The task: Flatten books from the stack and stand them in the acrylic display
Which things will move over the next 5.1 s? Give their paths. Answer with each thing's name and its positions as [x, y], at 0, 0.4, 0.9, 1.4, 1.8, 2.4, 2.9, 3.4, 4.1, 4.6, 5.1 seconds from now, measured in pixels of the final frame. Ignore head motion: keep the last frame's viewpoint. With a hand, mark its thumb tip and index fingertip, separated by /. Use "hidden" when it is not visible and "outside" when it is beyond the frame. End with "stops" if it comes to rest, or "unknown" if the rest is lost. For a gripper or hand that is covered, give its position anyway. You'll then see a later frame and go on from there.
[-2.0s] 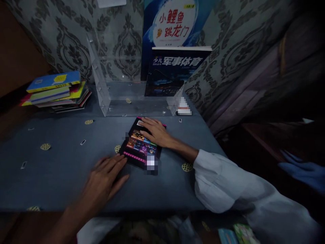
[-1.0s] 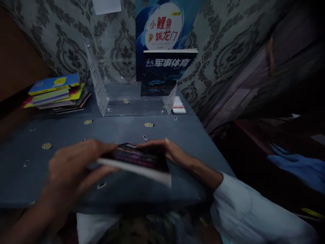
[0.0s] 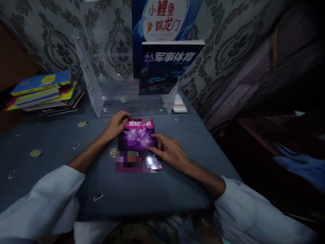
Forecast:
pink and purple book: [139, 144] [137, 141] [144, 138] stops
left hand: [126, 120]/[130, 117] [120, 119]/[125, 116] [124, 127]/[128, 126] [138, 129]/[142, 123] [148, 127]/[152, 122] [148, 127]/[153, 123] [149, 127]/[154, 123] [146, 127]/[154, 124] [145, 122]/[153, 120] [148, 128]/[153, 124] [147, 130]/[153, 130]
right hand: [149, 147]/[149, 137] [148, 140]/[146, 133] [145, 134]/[143, 125] [150, 127]/[145, 119] [155, 119]/[150, 114] [158, 119]/[151, 116] [155, 137]/[148, 130] [153, 138]/[147, 132] [153, 135]/[146, 128] [154, 137]/[146, 132] [155, 137]/[149, 139]

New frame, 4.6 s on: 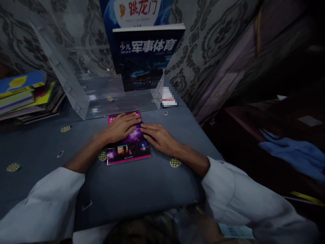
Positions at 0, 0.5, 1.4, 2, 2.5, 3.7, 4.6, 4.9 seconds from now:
left hand: [136, 127]/[142, 121] [136, 129]/[142, 128] [135, 133]/[144, 133] [133, 140]/[145, 137] [135, 143]/[146, 139] [136, 148]/[148, 147] [137, 158]/[152, 156] [137, 167]/[151, 159]
right hand: [143, 135]/[135, 131] [144, 135]/[138, 138] [145, 139]/[140, 140] [149, 148]/[141, 145] [148, 150]/[142, 150] [151, 161]/[147, 163] [152, 157]/[152, 162] [151, 156]/[145, 158]

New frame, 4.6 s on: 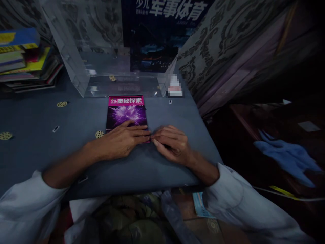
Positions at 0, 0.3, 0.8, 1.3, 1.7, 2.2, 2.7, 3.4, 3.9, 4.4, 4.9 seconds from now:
pink and purple book: [127, 119] [127, 119] [127, 119] [127, 119] [127, 119] [127, 119] [127, 119] [128, 121] [112, 127] [110, 121] [109, 119]
left hand: [137, 141]/[151, 141] [135, 150]/[150, 144] [121, 161]/[136, 149] [102, 163]/[115, 151] [103, 160]/[114, 151] [101, 159]/[117, 149] [101, 156]/[116, 148] [128, 121]/[128, 113] [129, 119]/[120, 115] [135, 123]/[129, 117] [133, 120]/[130, 116]
right hand: [153, 141]/[151, 147] [152, 140]/[146, 141] [150, 142]/[146, 145] [147, 146]/[141, 147] [113, 161]/[100, 143] [108, 118]/[101, 109] [130, 110]/[124, 101] [138, 107]/[136, 100] [136, 114]/[134, 109] [146, 110]/[138, 108] [149, 109]/[141, 105]

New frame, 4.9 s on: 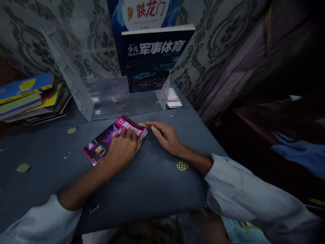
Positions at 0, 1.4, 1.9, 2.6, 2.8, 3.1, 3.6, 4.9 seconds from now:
pink and purple book: [115, 141] [113, 142] [121, 147] [124, 138] stops
left hand: [138, 138]/[134, 134] [141, 140]/[136, 134] [141, 138]/[135, 132] [145, 162]/[143, 136] [144, 162]/[144, 140] [145, 157]/[143, 144] [145, 160]/[143, 143] [146, 164]/[147, 136]
right hand: [151, 127]/[143, 124] [146, 143]/[135, 139] [145, 133]/[135, 128] [141, 125]/[133, 120] [143, 127]/[134, 122] [147, 134]/[135, 131] [152, 150]/[139, 148] [144, 163]/[140, 156]

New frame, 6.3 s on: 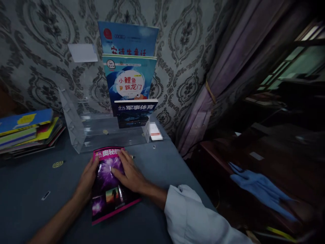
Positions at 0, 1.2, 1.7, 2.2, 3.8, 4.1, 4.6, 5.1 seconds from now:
pink and purple book: [113, 183] [110, 186] [109, 183] [105, 177] [135, 109] [133, 111] stops
left hand: [100, 156]/[101, 153] [99, 157]/[112, 160] [98, 151]/[108, 156] unknown
right hand: [109, 170]/[115, 151] [127, 147]/[115, 158] [126, 146]/[116, 158] [118, 166]/[118, 166] unknown

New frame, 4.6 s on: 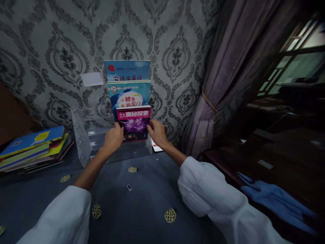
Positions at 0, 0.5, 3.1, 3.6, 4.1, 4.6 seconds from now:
left hand: [122, 128]/[120, 128] [122, 126]/[120, 128] [93, 145]/[96, 141] [63, 147]/[60, 141] [63, 137]/[56, 137] [37, 159]/[40, 150]
right hand: [148, 125]/[146, 125] [148, 124]/[146, 125] outside unknown

